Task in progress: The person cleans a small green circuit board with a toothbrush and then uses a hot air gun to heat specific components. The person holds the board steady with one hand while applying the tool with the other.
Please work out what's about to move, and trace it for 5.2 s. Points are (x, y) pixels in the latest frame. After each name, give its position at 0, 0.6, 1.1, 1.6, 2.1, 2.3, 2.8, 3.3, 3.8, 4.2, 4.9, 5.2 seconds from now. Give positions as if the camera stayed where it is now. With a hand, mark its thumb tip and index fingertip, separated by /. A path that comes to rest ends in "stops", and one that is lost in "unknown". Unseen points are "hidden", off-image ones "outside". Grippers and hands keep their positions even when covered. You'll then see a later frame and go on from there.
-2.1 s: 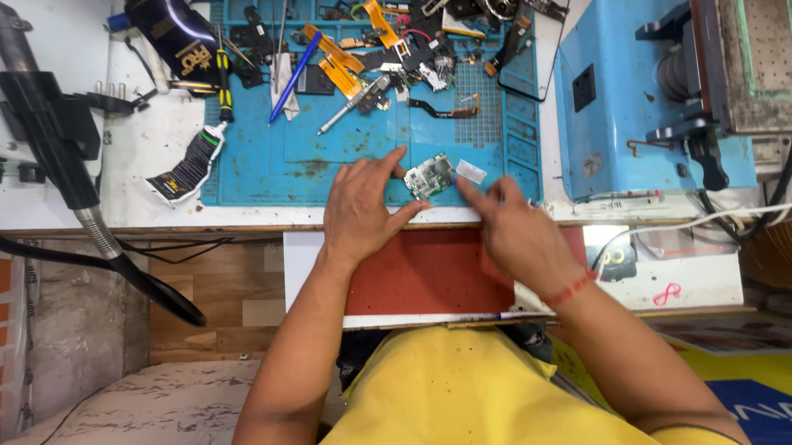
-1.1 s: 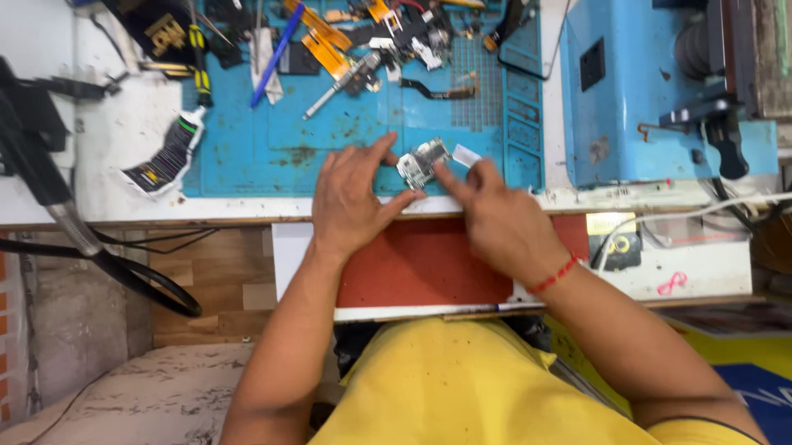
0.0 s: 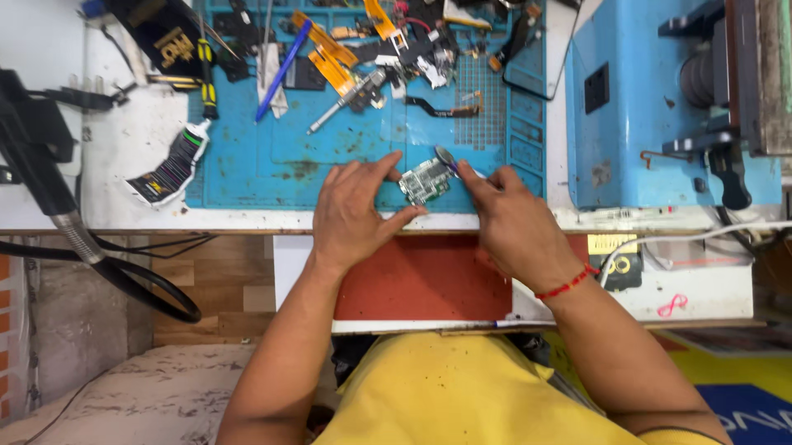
small green circuit board: (426, 180) (424, 182) (421, 183) (422, 182) (419, 183) (420, 183) (423, 182) (422, 182) (412, 181) (414, 179) (411, 177) (408, 190)
purple toothbrush: (458, 171) (451, 186) (431, 196) (421, 207) (447, 178) (440, 179) (416, 176) (462, 176) (447, 183) (447, 202) (454, 197) (430, 209)
left hand: (422, 214)/(397, 154) (422, 215)/(396, 155) (420, 214)/(396, 154) (417, 216)/(397, 158) (416, 212)/(395, 153) (417, 213)/(396, 154) (415, 213)/(391, 149) (420, 214)/(405, 163) (412, 210)/(396, 161) (423, 219)/(397, 156) (412, 203)/(392, 162) (402, 217)/(390, 164)
right hand: (485, 218)/(461, 174) (488, 240)/(453, 180) (477, 225)/(446, 182) (469, 228)/(428, 192) (491, 205)/(446, 174) (477, 221)/(443, 181) (459, 234)/(430, 182) (487, 237)/(454, 192) (472, 241)/(439, 193) (471, 234)/(449, 197) (484, 237)/(459, 195) (467, 250)/(431, 205)

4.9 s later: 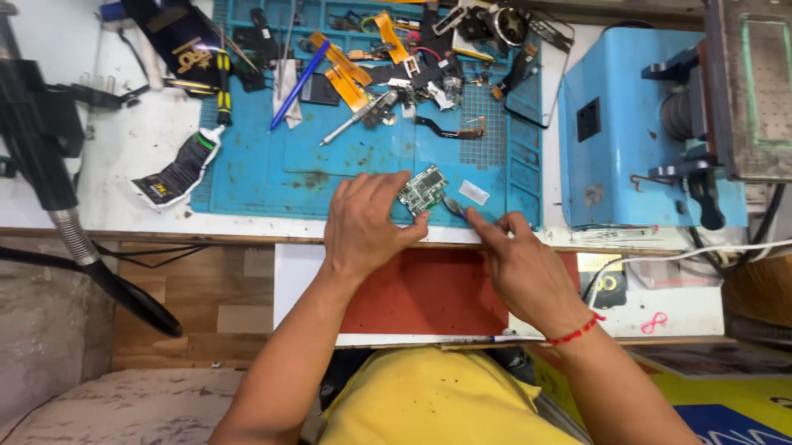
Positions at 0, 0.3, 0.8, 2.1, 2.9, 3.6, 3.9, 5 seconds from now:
purple toothbrush: (462, 211) (439, 222) (442, 211) (439, 205) (434, 209) (454, 182) (437, 191) (458, 196)
left hand: (422, 216)/(407, 175) (411, 228)/(405, 177) (417, 229)/(407, 177) (423, 231)/(407, 173) (419, 229)/(404, 173) (413, 227)/(407, 171) (414, 229)/(407, 170) (423, 230)/(406, 172)
right hand: (489, 251)/(466, 210) (473, 263)/(440, 218) (477, 250)/(442, 201) (467, 245)/(443, 199) (470, 250)/(445, 201) (488, 197)/(443, 180) (488, 195)/(441, 182) (485, 249)/(461, 206)

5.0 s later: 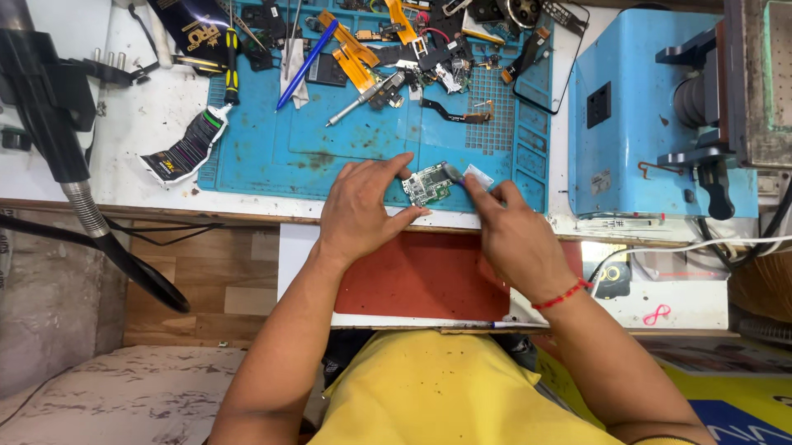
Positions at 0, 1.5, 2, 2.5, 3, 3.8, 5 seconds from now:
purple toothbrush: (462, 180) (435, 208) (443, 193) (450, 172) (449, 180) (434, 182) (424, 203)
right hand: (487, 234)/(465, 191) (466, 235)/(444, 198) (465, 225)/(440, 192) (471, 227)/(447, 185) (476, 228)/(456, 189) (467, 222)/(437, 176) (471, 239)/(436, 194)

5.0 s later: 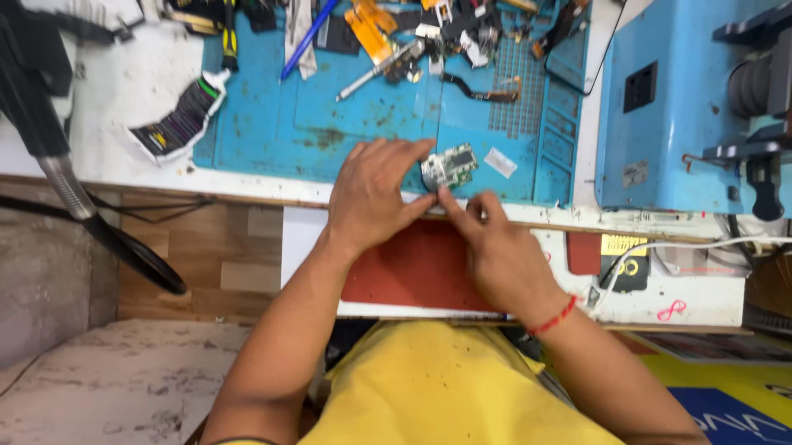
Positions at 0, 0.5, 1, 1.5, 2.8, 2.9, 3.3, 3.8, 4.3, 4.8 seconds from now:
purple toothbrush: (441, 189) (449, 193) (432, 196) (469, 160) (458, 193) (457, 166) (451, 178) (464, 169) (457, 179) (471, 152)
right hand: (489, 230)/(455, 180) (477, 227)/(450, 184) (473, 234)/(444, 191) (494, 226)/(464, 169) (481, 225)/(459, 182) (478, 217)/(457, 172) (494, 211)/(461, 169) (497, 210)/(470, 164) (481, 214)/(462, 168) (495, 198)/(479, 158)

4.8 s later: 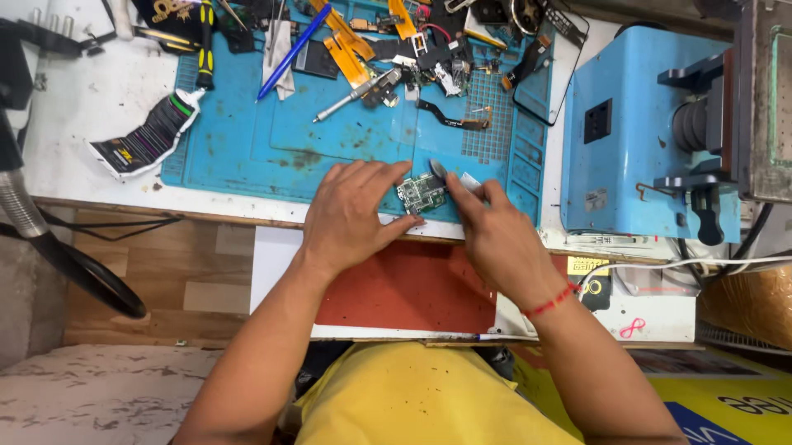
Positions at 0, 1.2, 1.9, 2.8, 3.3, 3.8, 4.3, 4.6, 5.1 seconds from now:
purple toothbrush: (445, 176) (417, 209) (411, 208) (438, 183) (438, 197) (426, 211) (420, 204) (420, 199) (409, 181)
right hand: (468, 220)/(452, 182) (457, 239)/(427, 200) (460, 245)/(430, 195) (465, 244)/(436, 186) (467, 233)/(444, 190) (459, 240)/(437, 201) (458, 236)/(428, 192) (446, 238)/(421, 196) (446, 218)/(419, 176)

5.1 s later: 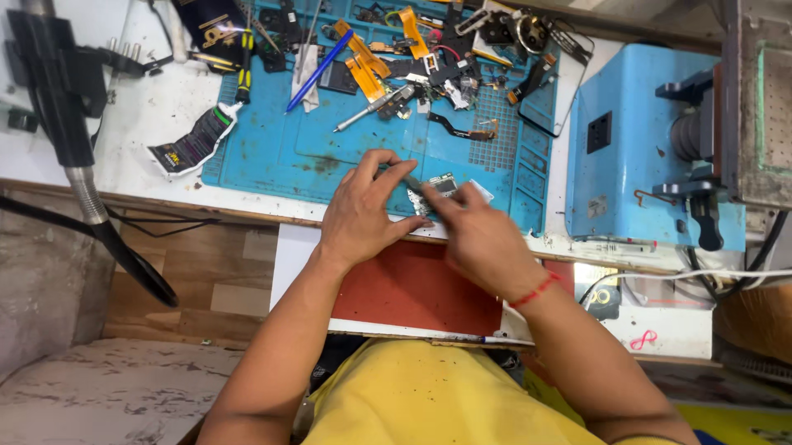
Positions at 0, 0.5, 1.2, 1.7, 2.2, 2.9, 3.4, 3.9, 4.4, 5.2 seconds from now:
purple toothbrush: (421, 188) (521, 135) (534, 140) stops
black hot air gun with hose: (55, 102) (55, 102) (67, 64) (393, 248) (330, 195) (342, 182) (341, 185) (339, 185) (334, 184) (340, 189)
left hand: (420, 227)/(410, 164) (390, 210)/(361, 164) (24, 116)/(55, 86) (372, 263)/(367, 235) (374, 184)/(380, 177) (377, 165)/(377, 159) (386, 176)/(387, 170) (387, 175)/(388, 171) (380, 173)/(383, 168) (389, 179)/(389, 172)
right hand: (453, 222)/(429, 182) (506, 198)/(513, 168) (484, 259)/(485, 235) (422, 283)/(423, 223) (457, 193)/(468, 156) (463, 202)/(452, 159) (448, 209)/(449, 167) (455, 203)/(452, 171) stops

